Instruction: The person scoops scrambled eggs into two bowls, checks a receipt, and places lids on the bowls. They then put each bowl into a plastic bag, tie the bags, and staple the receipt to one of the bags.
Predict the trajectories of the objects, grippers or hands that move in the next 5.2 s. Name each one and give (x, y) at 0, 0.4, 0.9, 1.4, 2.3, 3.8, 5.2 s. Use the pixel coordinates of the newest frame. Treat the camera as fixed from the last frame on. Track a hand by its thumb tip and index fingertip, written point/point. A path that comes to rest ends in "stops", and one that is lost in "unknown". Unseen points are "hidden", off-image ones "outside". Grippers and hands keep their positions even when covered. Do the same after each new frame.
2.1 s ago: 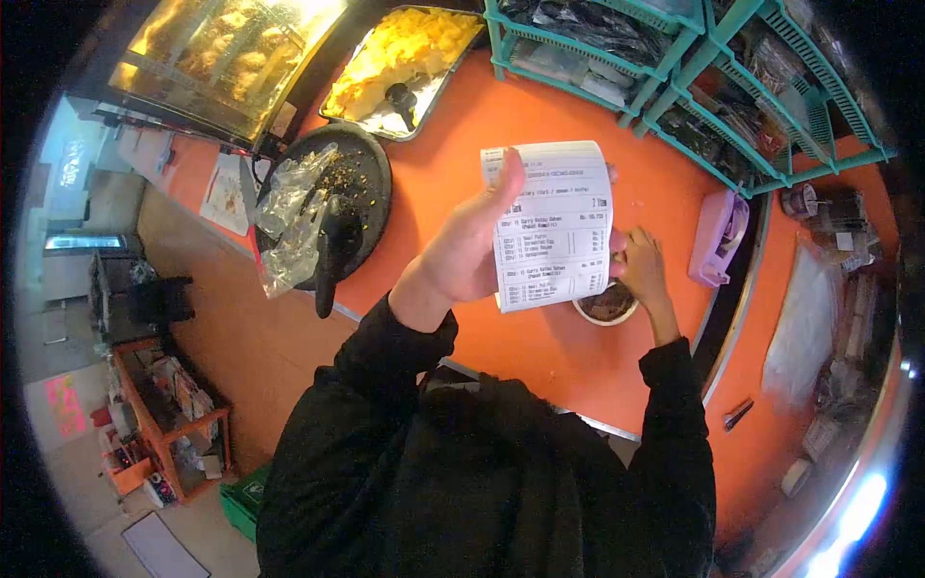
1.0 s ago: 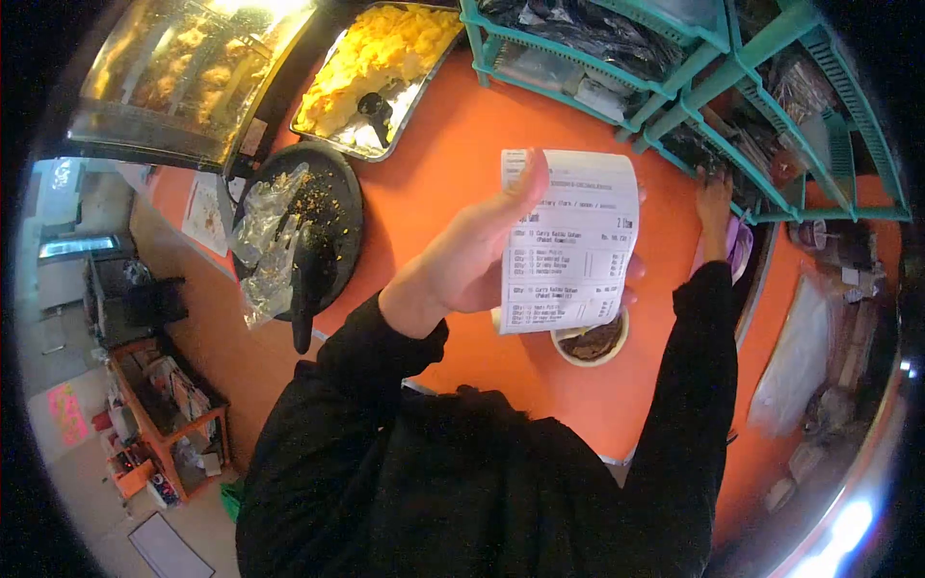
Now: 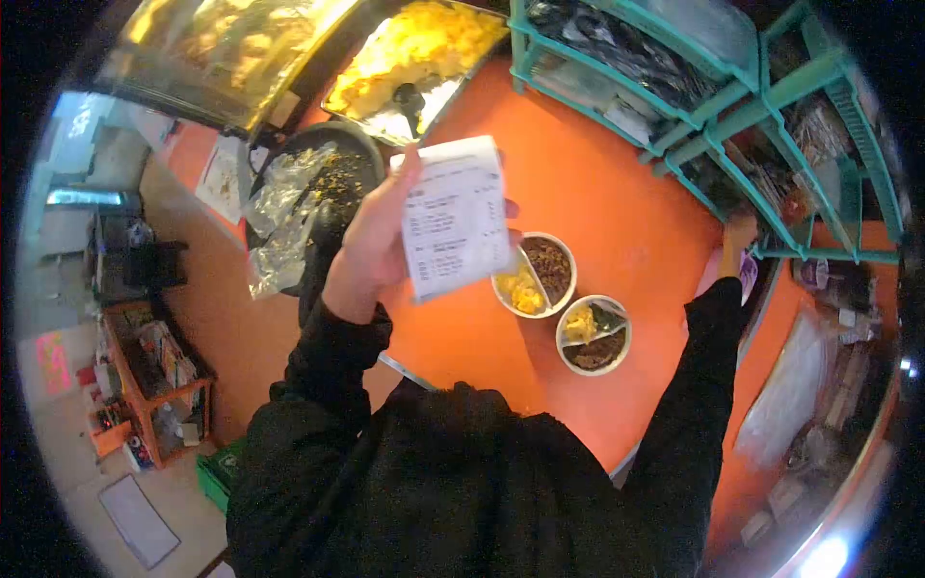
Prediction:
printed paper receipt: (454, 217) (437, 247) (435, 289) (463, 282) (389, 261) (452, 240) (480, 180)
dark green condiment packet: hidden (716, 209) (633, 235) (522, 271) (522, 271) hidden hidden
orange condiment packet: hidden hidden hidden hidden (591, 245) (513, 267) hidden
orange condiment packet: hidden hidden hidden hidden (609, 251) (596, 319) hidden
left hand: (405, 139)/(497, 162) (380, 154)/(512, 185) (376, 193)/(499, 218) (377, 184)/(483, 195) (333, 189)/(416, 191) (455, 229)/(449, 210) (525, 265)/(527, 226)
right hand: (736, 204)/(740, 205) (727, 217)/(720, 214) (520, 259)/(525, 244) (640, 233)/(644, 224) (612, 241)/(615, 244) (606, 319)/(612, 318) (565, 270)/(582, 239)

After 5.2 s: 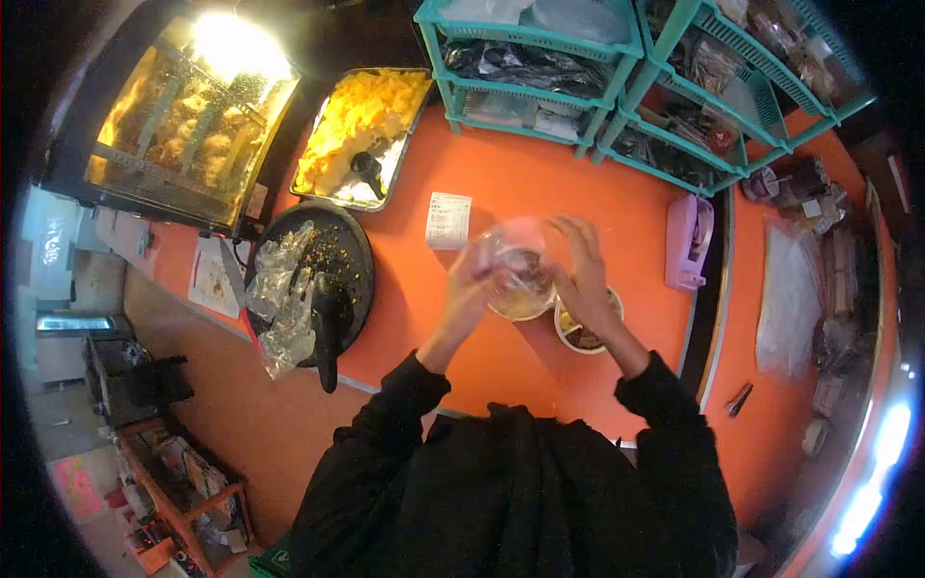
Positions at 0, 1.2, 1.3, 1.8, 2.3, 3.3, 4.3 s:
white bowl of egg and meat: (519, 285) (519, 285) (519, 285) (514, 282) (513, 282) (510, 278) (493, 279)
clear round plastic lid: (522, 257) (516, 280) (516, 280) (513, 280) (513, 281) (510, 277) (493, 278)
left hand: (504, 272)/(496, 240) (491, 279)/(481, 263) (490, 277)/(482, 262) (486, 280)/(474, 266) (487, 267)/(466, 251) (479, 268)/(461, 257) (467, 279)/(456, 277)
right hand: (536, 263)/(542, 234) (527, 244)/(536, 244) (526, 244)/(534, 244) (521, 251)/(533, 244) (510, 248)/(529, 245) (511, 236)/(524, 240) (513, 245)/(529, 244)

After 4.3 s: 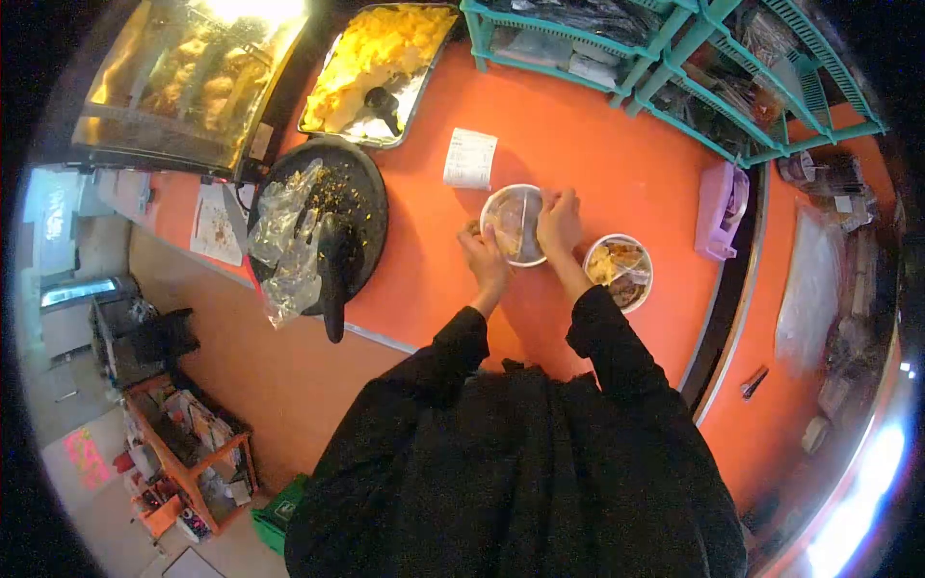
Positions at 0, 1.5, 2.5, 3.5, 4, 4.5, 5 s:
white bowl of egg and meat: (617, 273) (617, 273) (617, 273) (617, 273) (611, 272) (612, 284) (610, 294)
clear round plastic lid: hidden outside outside (621, 276) (615, 272) (614, 286) (612, 295)
left hand: (489, 224)/(477, 221) (494, 200)/(479, 177) (537, 209)/(527, 186) (589, 262)/(579, 238) (588, 243)/(584, 232) (591, 258)/(579, 244) (600, 246)/(594, 228)
right hand: (541, 190)/(558, 191) outside outside (636, 250)/(648, 244) (617, 247)/(632, 242) (615, 264)/(631, 247) (603, 267)/(612, 245)

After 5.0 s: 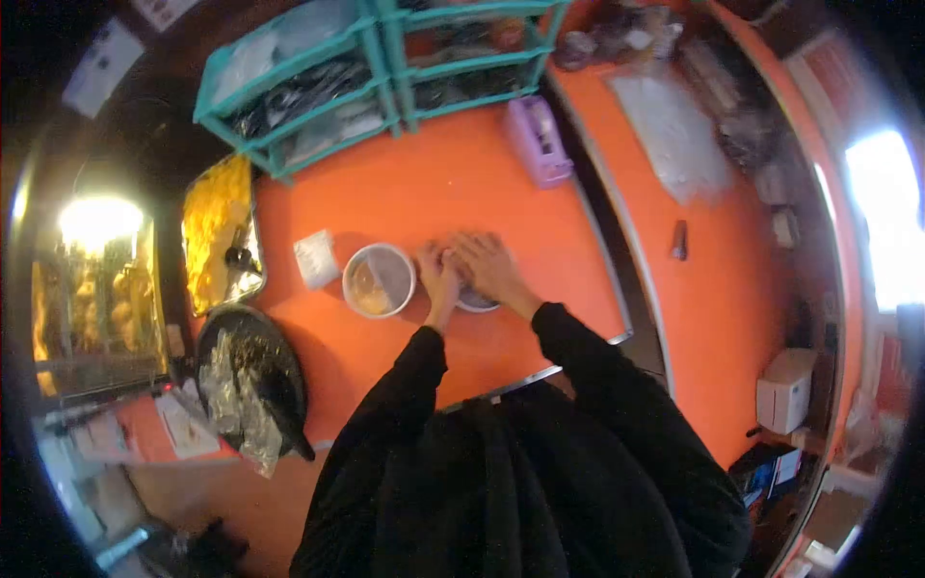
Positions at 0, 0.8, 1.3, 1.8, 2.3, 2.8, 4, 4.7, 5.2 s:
white bowl of egg and meat: (476, 279) (487, 259) (480, 261) stops
clear round plastic lid: (476, 279) (485, 259) stops
clear plastic bag: hidden hidden hidden hidden hidden hidden (687, 159) (732, 245) (660, 276)
left hand: (446, 250)/(433, 241) (517, 254)/(491, 220) (666, 209)/(679, 189) (684, 185)/(703, 166) (686, 180)/(701, 161) (686, 177)/(682, 161) (697, 188)/(695, 172) (679, 221)/(673, 201) (613, 268)/(630, 260)
right hand: (459, 264)/(454, 242) (698, 176)/(700, 171) (705, 162)/(706, 153) (688, 157)/(691, 150) (697, 151)/(697, 153) (714, 176)/(713, 172) (685, 148)/(686, 148) (735, 277)/(739, 272) (706, 278)/(692, 261)

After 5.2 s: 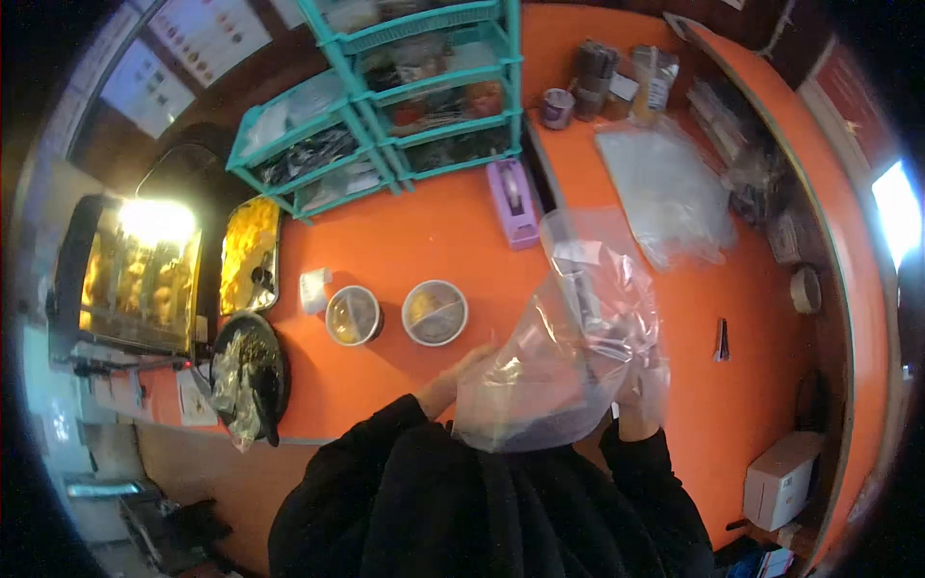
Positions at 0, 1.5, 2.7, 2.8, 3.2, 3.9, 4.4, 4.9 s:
clear plastic bag: (564, 340) (415, 388) (395, 372) (383, 369) (344, 360) (389, 341) (384, 355) (405, 384)
left hand: (478, 324)/(527, 320) (331, 449)/(334, 432) (348, 395)/(338, 387) (356, 382)/(343, 373) (313, 321)/(319, 313) (312, 402)/(303, 378) (338, 347)/(314, 327) (393, 369)/(371, 333)
right hand: (641, 346)/(626, 326) (495, 356)/(509, 349) (461, 326)/(465, 318) (421, 351)/(420, 339) (346, 420)/(359, 422) (481, 248)/(498, 250) (434, 312)/(435, 301) (409, 409)/(401, 369)

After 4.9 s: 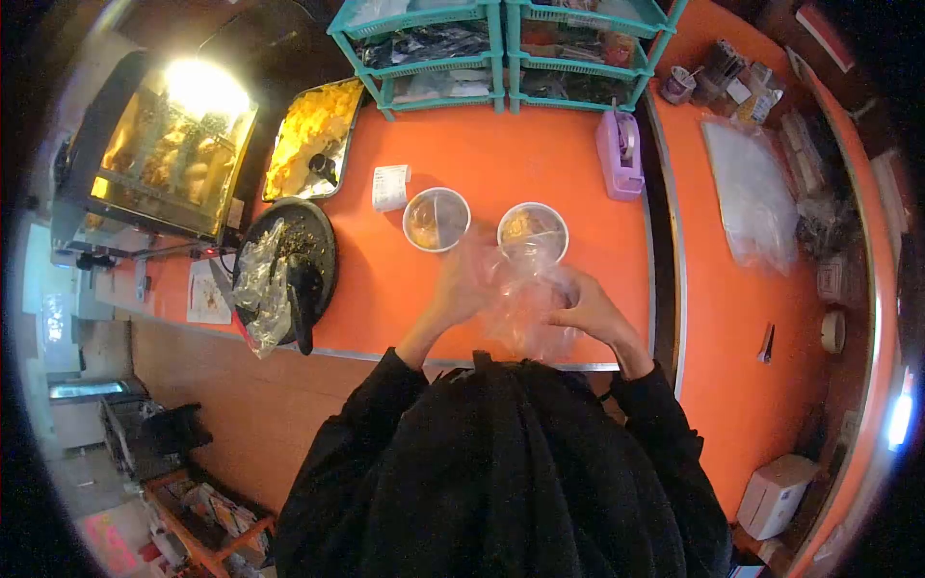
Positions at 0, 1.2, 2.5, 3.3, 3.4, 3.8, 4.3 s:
white bowl of egg and meat: (437, 220) (437, 220) (437, 220) (512, 280) stops
clear round plastic lid: (437, 220) (437, 220) (437, 220) (512, 280) stops
left hand: (505, 282)/(491, 236) (491, 288)/(501, 263) (477, 302)/(463, 277) (470, 293)/(475, 284) (468, 297)/(471, 288) (478, 303)/(473, 281) (490, 327)/(475, 301)
right hand: (542, 327)/(529, 282) (548, 305)/(550, 294) (544, 259)/(548, 247) (567, 285)/(554, 269) (567, 296)/(556, 279) (578, 261)/(579, 264) (594, 299)/(592, 307)

